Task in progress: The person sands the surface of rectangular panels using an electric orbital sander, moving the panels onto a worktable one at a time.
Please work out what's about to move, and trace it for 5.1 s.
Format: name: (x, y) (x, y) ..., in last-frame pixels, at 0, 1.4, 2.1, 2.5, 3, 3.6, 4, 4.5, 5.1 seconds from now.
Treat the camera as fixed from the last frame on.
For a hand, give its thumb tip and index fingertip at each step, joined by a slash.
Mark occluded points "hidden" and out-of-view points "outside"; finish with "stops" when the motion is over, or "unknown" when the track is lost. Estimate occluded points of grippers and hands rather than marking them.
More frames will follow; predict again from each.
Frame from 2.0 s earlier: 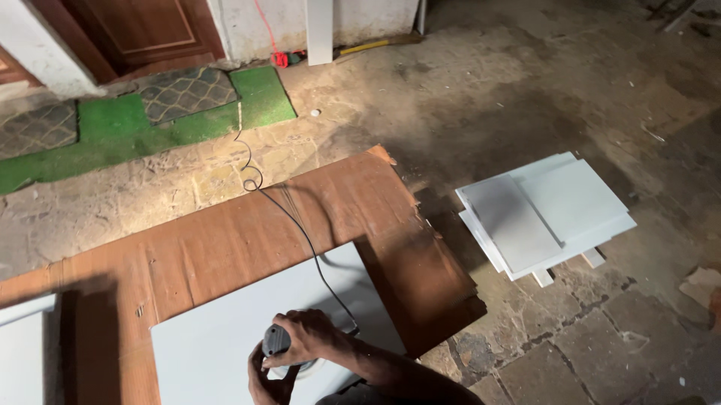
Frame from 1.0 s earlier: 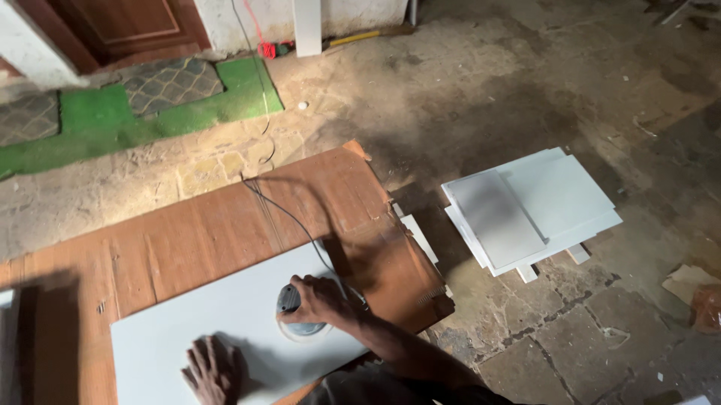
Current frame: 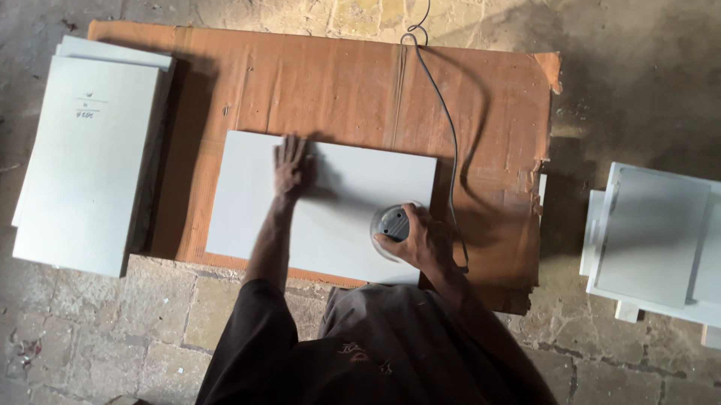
gray electric orbital sander: (393, 230) (329, 172) (355, 110) (356, 105) (346, 106) (349, 104) (350, 105) (308, 167) (293, 158)
left hand: (311, 158)/(303, 137) (253, 195)/(236, 177) (253, 194)/(235, 181) (261, 197)/(235, 177) (254, 196)/(232, 167) (255, 186)/(235, 163) (251, 179)/(233, 161) (245, 176)/(233, 163) (266, 185)/(262, 169)
right hand: (380, 237)/(406, 209) (317, 166)/(333, 135) (341, 86)/(372, 65) (341, 88)/(373, 63) (341, 108)/(351, 64) (345, 89)/(335, 57) (357, 110)/(352, 54) (309, 175)/(304, 124) (291, 171)/(298, 130)

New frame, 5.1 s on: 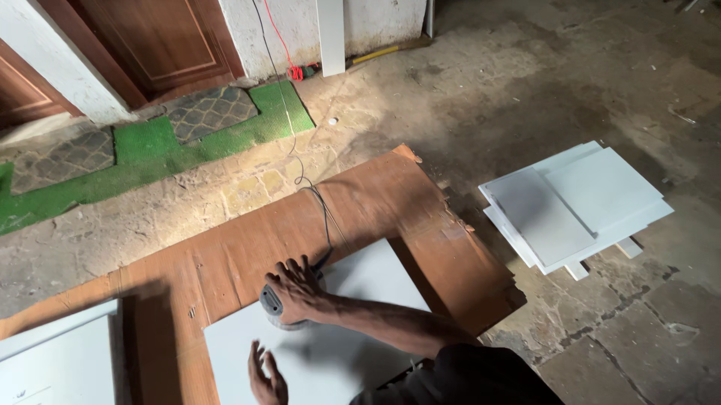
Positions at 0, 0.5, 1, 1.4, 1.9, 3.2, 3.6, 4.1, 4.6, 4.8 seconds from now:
gray electric orbital sander: (281, 306) (269, 301) (265, 256) (269, 254) stops
white rectangular panel: (327, 341) (327, 341) (327, 341) (327, 341) (323, 338) (371, 358) (367, 360) (390, 365) (534, 393) (588, 404)
left hand: (267, 349)/(253, 339) (245, 367)/(230, 368) (238, 366)/(217, 380) (234, 371)/(214, 390) (234, 369)/(227, 396) (305, 335)/(272, 343) (286, 327)/(278, 333) (301, 326)/(300, 332) (474, 316)/(471, 315) (557, 316)/(551, 314)
right hand: (285, 319)/(273, 281) (273, 307)/(259, 269) (264, 265)/(254, 229) (276, 271)/(258, 230) (392, 319)/(413, 292) (488, 370)/(496, 379) (483, 374)/(482, 370) (508, 388)/(521, 360) outside outside

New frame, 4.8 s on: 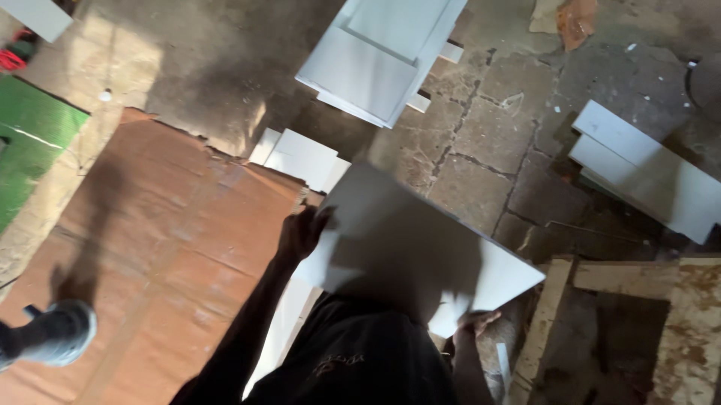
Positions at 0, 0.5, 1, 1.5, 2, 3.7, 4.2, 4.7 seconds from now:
white rectangular panel: (408, 250) (457, 172) (462, 133) (494, 78) (474, 19) (435, 68) (433, 68) (422, 74)
left hand: (326, 212)/(326, 212) (408, 105)/(392, 115) (412, 90)/(398, 102) (436, 60)/(436, 68) (420, 19)/(422, 29) unknown
right hand: (487, 290)/(492, 300) (517, 200)/(522, 219) (544, 110)/(543, 130) (568, 39)/(579, 65) outside (437, 60)/(436, 76) (434, 59)/(435, 73) (436, 63)/(442, 74)

